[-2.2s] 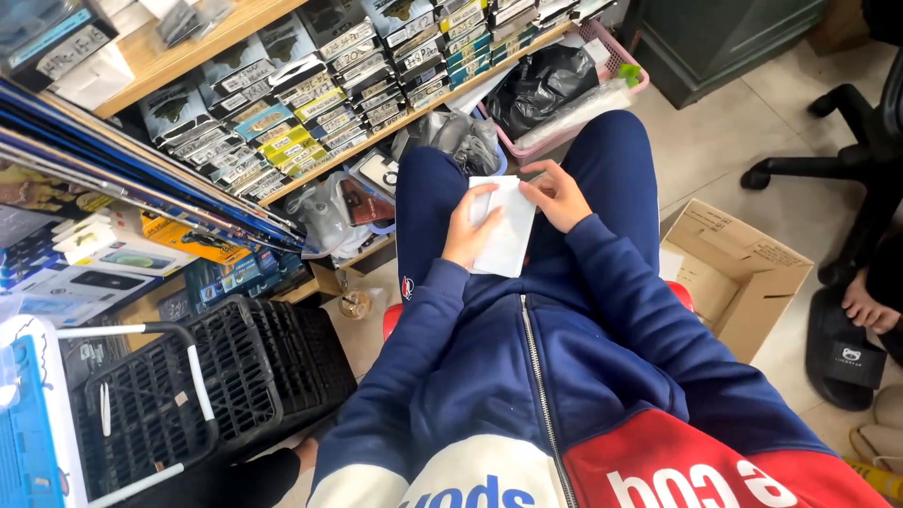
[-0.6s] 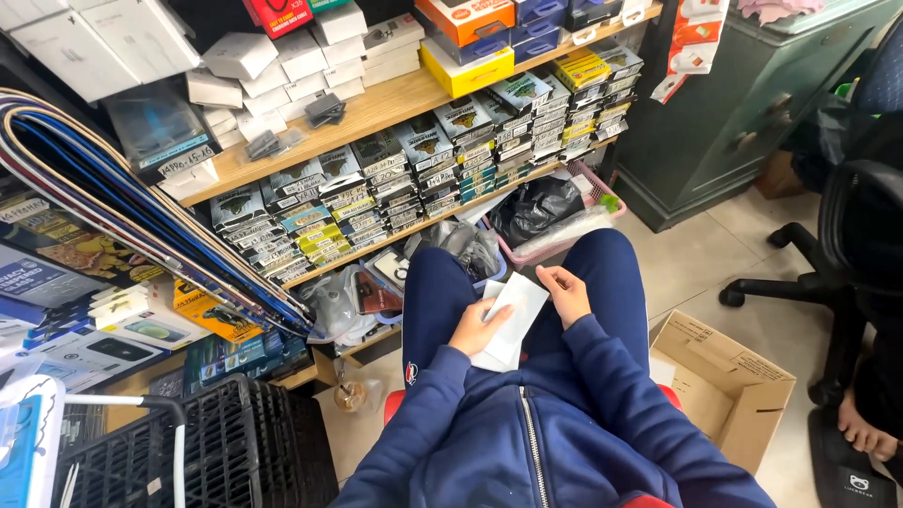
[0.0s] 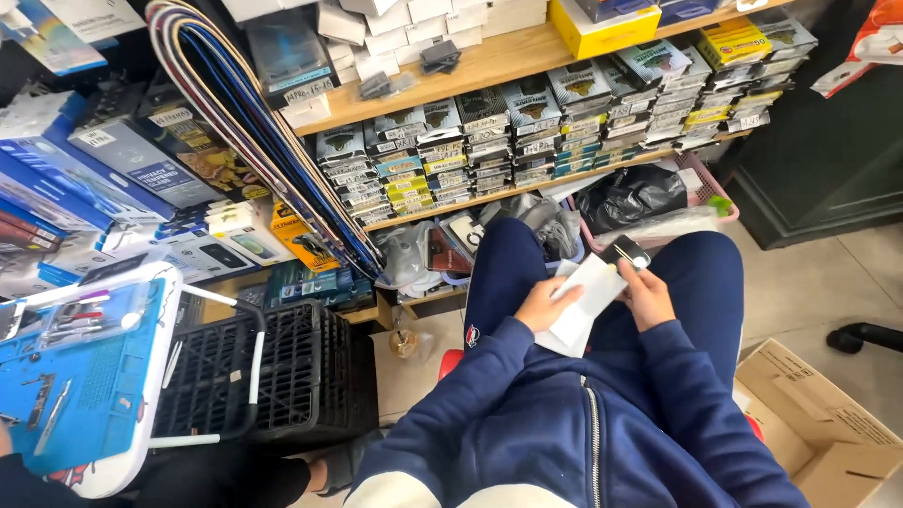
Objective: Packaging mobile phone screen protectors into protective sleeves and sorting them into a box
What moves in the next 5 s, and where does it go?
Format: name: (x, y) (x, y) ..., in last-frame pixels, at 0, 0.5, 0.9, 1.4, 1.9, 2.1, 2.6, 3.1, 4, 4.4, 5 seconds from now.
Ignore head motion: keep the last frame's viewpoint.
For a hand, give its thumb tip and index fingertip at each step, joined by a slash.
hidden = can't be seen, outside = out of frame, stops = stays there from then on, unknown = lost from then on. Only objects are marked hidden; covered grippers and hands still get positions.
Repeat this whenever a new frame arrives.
stack of white sleeves: (569, 327) (569, 316) (569, 314) (570, 316) (570, 316) (572, 315) (566, 315) (568, 315) (570, 312) (567, 311) (559, 309)
white protective sleeve: (586, 299) (581, 305) (575, 302) (571, 311) (572, 311) (573, 310) (568, 310) (570, 308) (571, 306) (568, 306) (560, 304)
black screen protector with gold logo: (622, 258) (624, 260) (660, 258) (612, 266) (616, 267) (619, 264) (615, 263) (617, 260) (608, 261) (611, 254) (602, 248)
left hand: (588, 286)/(576, 299) (581, 292)/(579, 294) (580, 285)/(577, 286) (579, 284)/(582, 293) (577, 282)/(584, 283) (576, 282)/(582, 283) (573, 281)/(578, 280) (574, 279)/(579, 280) (576, 275)/(582, 276) (571, 274)/(578, 272) (563, 268)/(567, 270)
right hand: (621, 259)/(618, 272) (618, 257)/(620, 271) (672, 251)/(661, 267) (624, 263)/(631, 252) (604, 284)/(593, 259) (599, 286)/(581, 268) (593, 293)/(576, 270) (597, 288)/(579, 267) (628, 259)/(642, 233) (606, 276)/(591, 259) (591, 296)/(571, 284)

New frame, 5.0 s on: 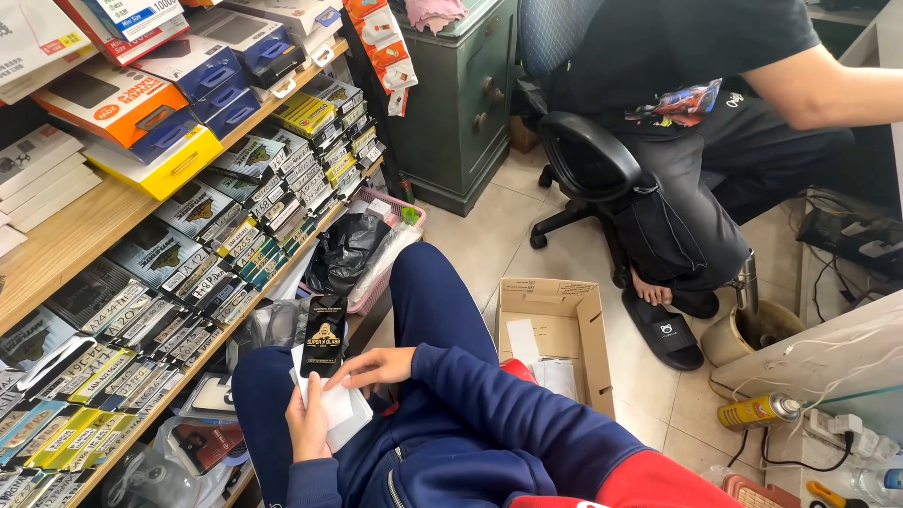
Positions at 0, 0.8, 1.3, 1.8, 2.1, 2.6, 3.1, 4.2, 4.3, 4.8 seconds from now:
black screen protector with gold logo: (325, 336) (340, 338) (351, 339) (354, 339) (350, 337) (350, 341) (350, 340) (341, 337) stops
left hand: (312, 374)/(322, 369) (324, 374)/(332, 365) (331, 374)/(343, 369) (333, 373)/(345, 368) (332, 374)/(340, 366) (333, 373)/(344, 367) (332, 374)/(343, 369) (325, 374)/(335, 368) stops
right hand: (346, 383)/(326, 385) (344, 370)/(322, 357) (352, 337)/(345, 304) (352, 335)/(340, 309) (347, 378)/(322, 363) (351, 343)/(344, 310) (351, 336)/(344, 305) (345, 373)/(321, 356) (345, 376)/(320, 367) (348, 354)/(331, 328)

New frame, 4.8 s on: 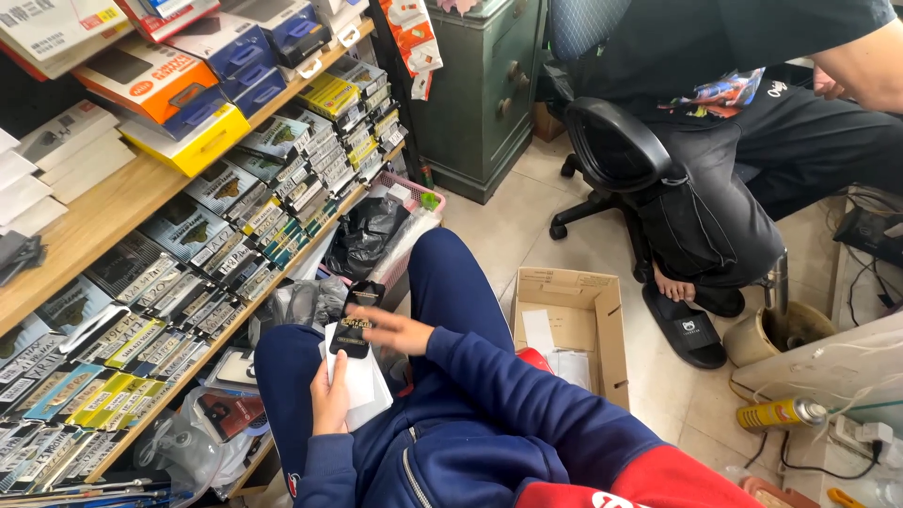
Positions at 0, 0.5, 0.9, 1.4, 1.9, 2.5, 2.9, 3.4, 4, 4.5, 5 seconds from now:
right hand: (366, 335)/(350, 309) (371, 315)/(365, 284) (364, 330)/(347, 322) (362, 359)/(342, 360) (372, 308)/(365, 283) (364, 335)/(345, 324) (363, 354)/(340, 338) (366, 334)/(350, 312) (366, 328)/(354, 302) (368, 312)/(365, 280) (363, 333)/(344, 323)

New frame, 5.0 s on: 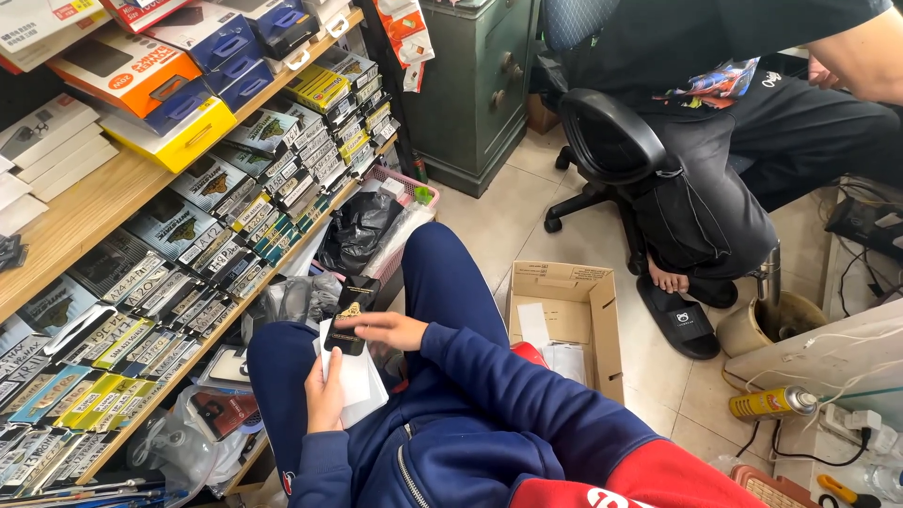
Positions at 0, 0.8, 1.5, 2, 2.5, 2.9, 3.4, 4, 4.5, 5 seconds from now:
white protective sleeve: (354, 378) (352, 377) (359, 379) (357, 377) (356, 380) (357, 382) (355, 379) (357, 378) (361, 378) (370, 393)
right hand: (356, 331)/(338, 321) (363, 313)/(359, 280) (367, 306)/(366, 277) (356, 326)/(341, 312) (352, 355)/(332, 345) (364, 308)/(361, 277) (355, 322)/(342, 305) (352, 341)/(335, 338) (366, 313)/(361, 302) (361, 326)/(354, 322)

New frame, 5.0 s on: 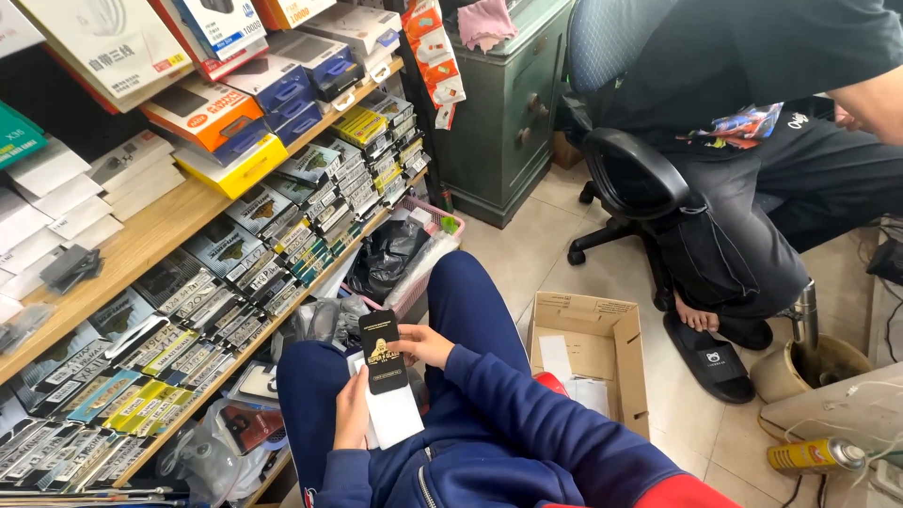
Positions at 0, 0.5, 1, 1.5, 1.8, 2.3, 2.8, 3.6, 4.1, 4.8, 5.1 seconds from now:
white protective sleeve: (392, 413) (390, 401) (392, 401) (392, 399) (391, 403) (391, 409) (384, 403) (385, 384) (388, 377) (589, 314) (591, 385)
black screen protector with gold logo: (382, 351) (403, 308) (390, 323) (385, 320) (388, 330) (389, 342) (378, 353) hidden hidden hidden hidden
left hand: (364, 369)/(383, 368) (373, 371)/(386, 373) (373, 370)/(386, 370) (373, 370)/(387, 374) (372, 370)/(388, 374) (377, 371)/(391, 375) (366, 369)/(381, 371) (369, 368)/(383, 368) (367, 369)/(381, 371) (383, 382)/(386, 371) (383, 381)/(387, 370)
right hand: (387, 347)/(380, 343) (407, 309)/(409, 312) (398, 322)/(391, 310) (395, 326)/(390, 314) (396, 332)/(388, 319) (402, 325)/(398, 300) (390, 344)/(383, 336) (387, 342)/(387, 342) (391, 336)/(388, 330) (609, 305)/(611, 305) (604, 368)/(609, 366)

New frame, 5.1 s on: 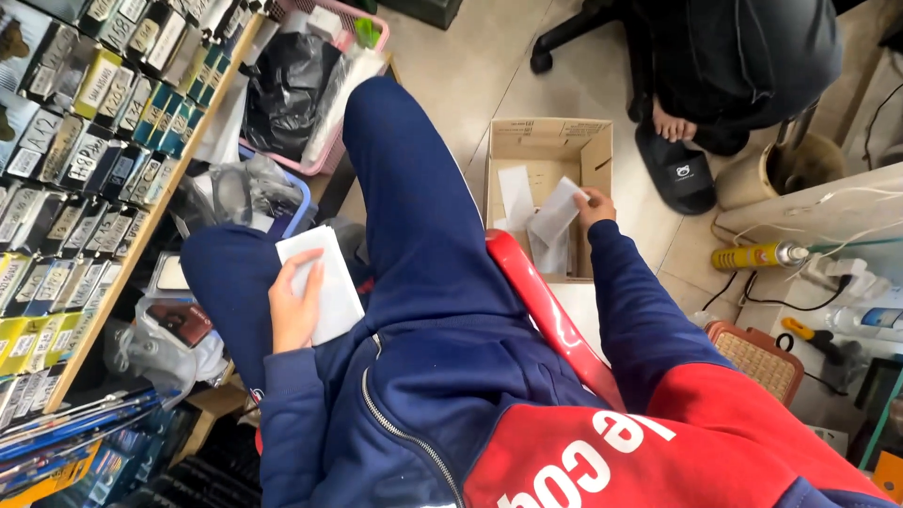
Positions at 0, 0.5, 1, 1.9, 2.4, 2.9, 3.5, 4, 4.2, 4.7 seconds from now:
stack of white sleeves: (322, 285) (319, 287) (313, 281) (320, 265) (326, 266) (324, 274) (314, 270) (318, 282) stops
white protective sleeve: (557, 210) (547, 238) hidden hidden hidden hidden hidden hidden hidden hidden
black screen protector with gold logo: hidden hidden hidden hidden hidden (327, 190) (344, 147) (320, 198) (308, 206) (317, 204)
left hand: (318, 263)/(320, 249) (315, 264)/(318, 250) (293, 270)/(296, 247) (303, 256)/(291, 243) (312, 254)/(316, 252) (315, 254)/(318, 259) (300, 249)/(310, 256) stops
right hand: (572, 191)/(577, 188) (560, 228)/(558, 218) (406, 93)/(392, 74) (319, 212)/(309, 193) (321, 215)/(320, 205) (328, 173)/(333, 176) (353, 138)/(360, 138) (321, 178)/(324, 155) (314, 191)/(298, 163) (314, 187)/(304, 155)

